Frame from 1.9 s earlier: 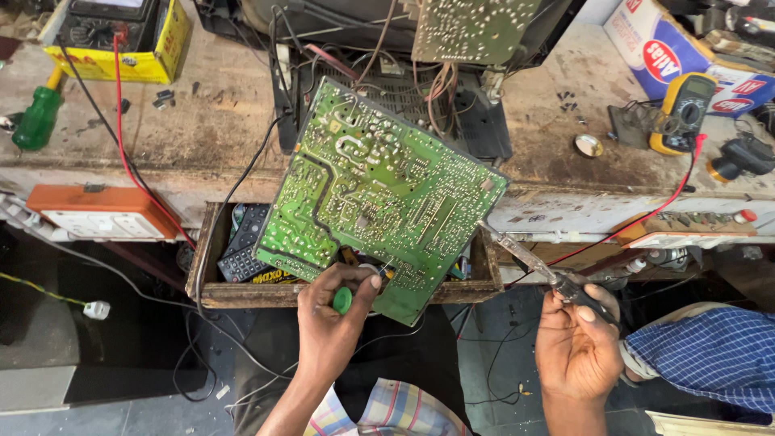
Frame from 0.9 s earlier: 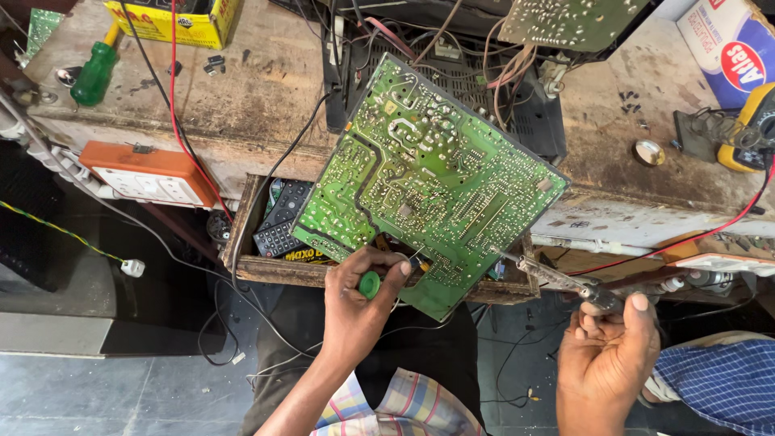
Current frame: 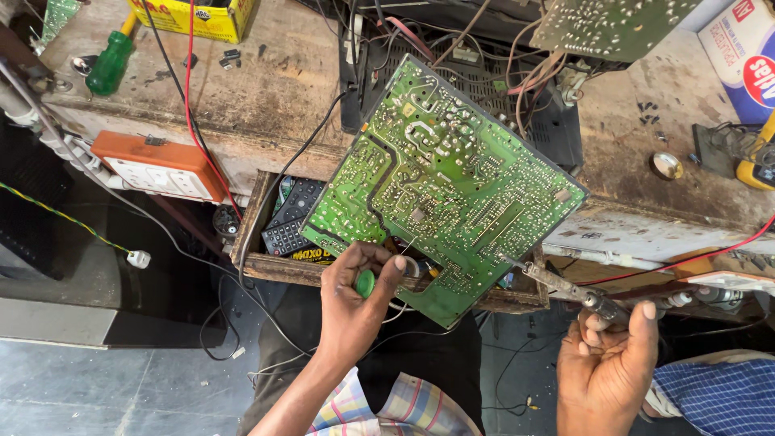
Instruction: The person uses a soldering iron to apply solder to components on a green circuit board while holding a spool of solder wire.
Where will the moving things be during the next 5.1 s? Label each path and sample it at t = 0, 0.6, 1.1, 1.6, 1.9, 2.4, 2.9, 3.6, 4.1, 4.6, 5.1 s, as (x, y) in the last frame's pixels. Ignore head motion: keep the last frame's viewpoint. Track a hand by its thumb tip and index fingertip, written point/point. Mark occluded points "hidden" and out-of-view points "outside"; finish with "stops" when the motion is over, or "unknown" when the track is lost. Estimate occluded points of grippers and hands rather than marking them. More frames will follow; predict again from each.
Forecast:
soldering iron: (584, 297) (584, 293) (591, 279) (571, 230) (556, 212) (544, 159) (513, 133) (508, 128) stops
green solder wire spool: (364, 283) (357, 280) (355, 276) (346, 246) (336, 227) (336, 190) (341, 162) (348, 149) (348, 145) stops
left hand: (402, 261)/(395, 265) (392, 257)/(386, 260) (387, 255)/(383, 256) (374, 225)/(367, 222) (362, 205)/(354, 203) (359, 166)/(352, 163) (359, 138)/(352, 135) (362, 123)/(355, 120) stops
right hand: (655, 311)/(618, 324) (653, 307)/(618, 316) (657, 303)/(614, 307) (640, 271)/(605, 261) (621, 247)/(591, 243) (611, 189)/(588, 179) (574, 159)/(556, 155) (558, 148)/(558, 139) (553, 149)/(559, 135) (552, 150)/(558, 135) (548, 151)/(557, 141)

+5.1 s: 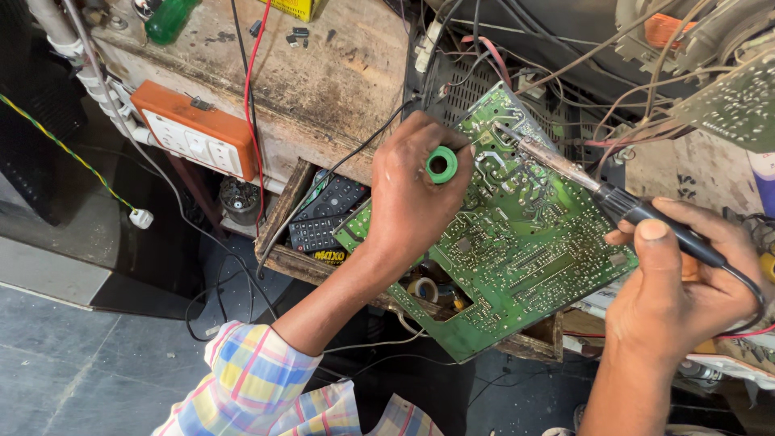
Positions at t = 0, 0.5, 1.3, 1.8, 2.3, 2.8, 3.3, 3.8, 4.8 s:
soldering iron: (602, 190) (602, 188) (602, 186) (616, 193) (656, 198) (695, 342) (611, 329) (604, 328) (559, 430)
green solder wire spool: (441, 165) (443, 163) (443, 159) (345, 77) (341, 77) (315, 61) stops
left hand: (465, 152)/(459, 148) (468, 150)/(461, 146) (468, 145)/(459, 141) (377, 78)/(363, 71) (363, 87)/(355, 53) (319, 58)/(311, 22) (448, 359)/(458, 341) (467, 418)/(472, 397) outside/(570, 420)
right hand: (650, 224)/(658, 216) (656, 220)/(660, 212) (653, 218)/(656, 211) (669, 221)/(664, 212) (718, 239)/(702, 228) (736, 394)/(698, 377) (637, 365)/(619, 358) (627, 364)/(608, 355) outside/(549, 429)

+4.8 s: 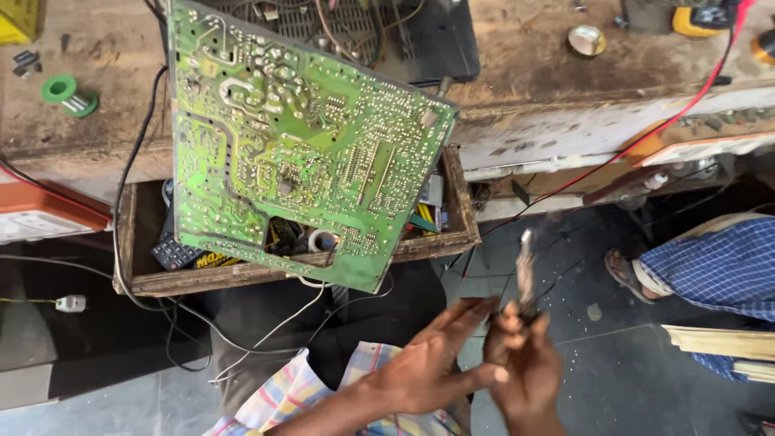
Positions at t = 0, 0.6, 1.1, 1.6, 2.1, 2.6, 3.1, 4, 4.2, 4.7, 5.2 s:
soldering iron: (526, 303) (458, 344) (433, 372) (382, 366) (313, 337) (279, 343) (249, 366) (261, 356) (263, 356) (286, 344) (300, 314)
large green circuit board: (303, 151) (303, 151) (303, 151) (303, 151) (309, 169) (293, 157) (290, 155) (305, 164) (308, 171) (311, 179) (291, 175)
light grey remote control: (432, 190) (432, 190) (432, 190) (428, 182) (426, 176) (423, 171) (409, 171) (425, 196) stops
left hand: (498, 375)/(488, 301) (472, 367)/(469, 358) (451, 404)/(451, 389) (415, 388)/(414, 379) (354, 337)/(354, 330) (329, 335)/(339, 336) (314, 357)/(325, 355) (314, 357)/(321, 352) (316, 353)/(325, 352) (335, 345)/(346, 343) (334, 320)/(348, 317)
right hand: (547, 316)/(513, 307) (467, 384)/(443, 358) (520, 344)/(508, 330) (452, 249)/(450, 234) (436, 228)/(435, 193) (438, 188)/(444, 169) (424, 195)/(440, 180) (353, 216)/(340, 203) (354, 234)/(338, 205) (443, 237)/(443, 231) (466, 284)/(462, 287)

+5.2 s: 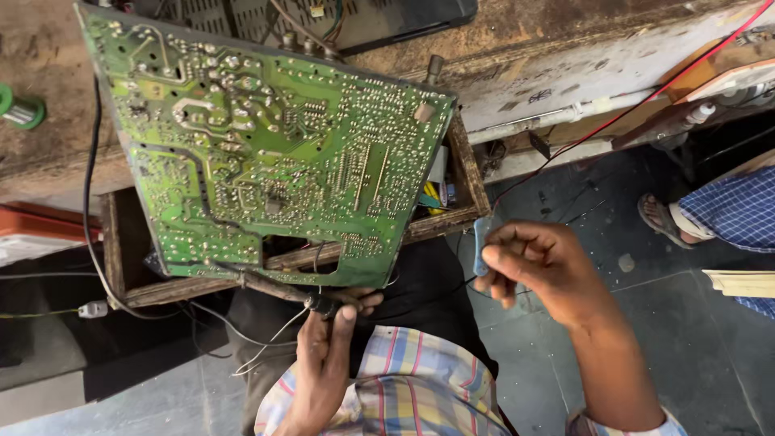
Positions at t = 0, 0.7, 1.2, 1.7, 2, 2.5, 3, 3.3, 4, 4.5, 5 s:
soldering iron: (310, 299) (377, 280) (363, 280) (430, 292) (446, 290) (426, 294) (428, 284) (432, 284) (431, 294) stops
small blue-handled blade: (481, 246) (426, 309) (425, 314) (478, 329) (472, 313) (501, 303) (505, 245) (494, 214) (465, 218) hidden hidden
left hand: (346, 304)/(361, 298) (412, 308)/(407, 293) (411, 314)/(388, 317) (457, 338)/(439, 332) (470, 342)/(463, 323) (424, 319)/(434, 330) (430, 310)/(416, 322) (434, 313)/(431, 315) (435, 321)/(418, 337) (436, 324)/(415, 340) (438, 326)/(412, 344)
right hand: (490, 260)/(485, 261) (443, 342)/(433, 300) (446, 339)/(452, 316) (498, 313)/(500, 294) (476, 317)/(477, 295) (498, 282)/(499, 273) (501, 248)/(506, 230) (490, 220)/(485, 203) (473, 220)/(475, 208) (484, 207)/(473, 194) (489, 217)/(468, 204)

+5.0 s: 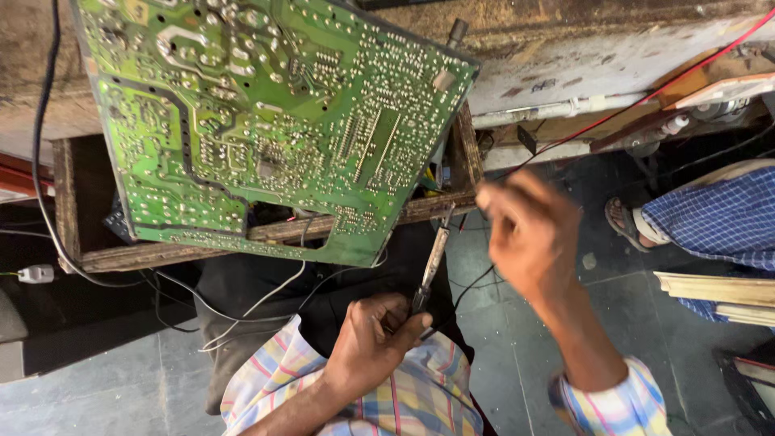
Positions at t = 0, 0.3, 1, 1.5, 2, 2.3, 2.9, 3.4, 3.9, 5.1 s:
left hand: (427, 319)/(399, 336) (430, 317)/(398, 335) (428, 320)/(402, 341) (428, 319)/(397, 342) (426, 319)/(402, 342) (427, 317)/(404, 339) (425, 308)/(424, 321) (410, 293)/(433, 303) (405, 298)/(431, 310) (406, 305)/(428, 312)
right hand: (491, 211)/(473, 195) (482, 199)/(476, 187) (470, 206)/(474, 201) (466, 205)/(472, 197) (462, 209)/(470, 202) (464, 205)/(472, 200) (465, 206)/(471, 199) (472, 195)/(478, 187) (471, 191)/(478, 183) (486, 209)/(482, 191)

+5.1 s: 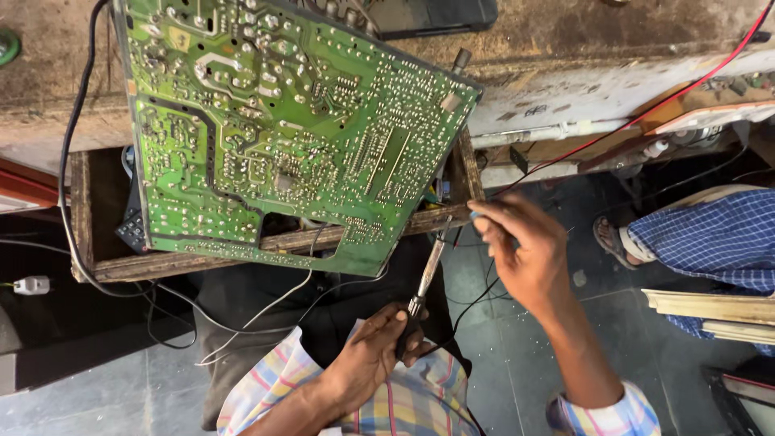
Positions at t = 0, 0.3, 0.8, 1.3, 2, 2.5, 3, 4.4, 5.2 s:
small blue-handled blade: (473, 217) (473, 217) (466, 218) (459, 211) (450, 209) (453, 216) (455, 218) (457, 221) (463, 210)

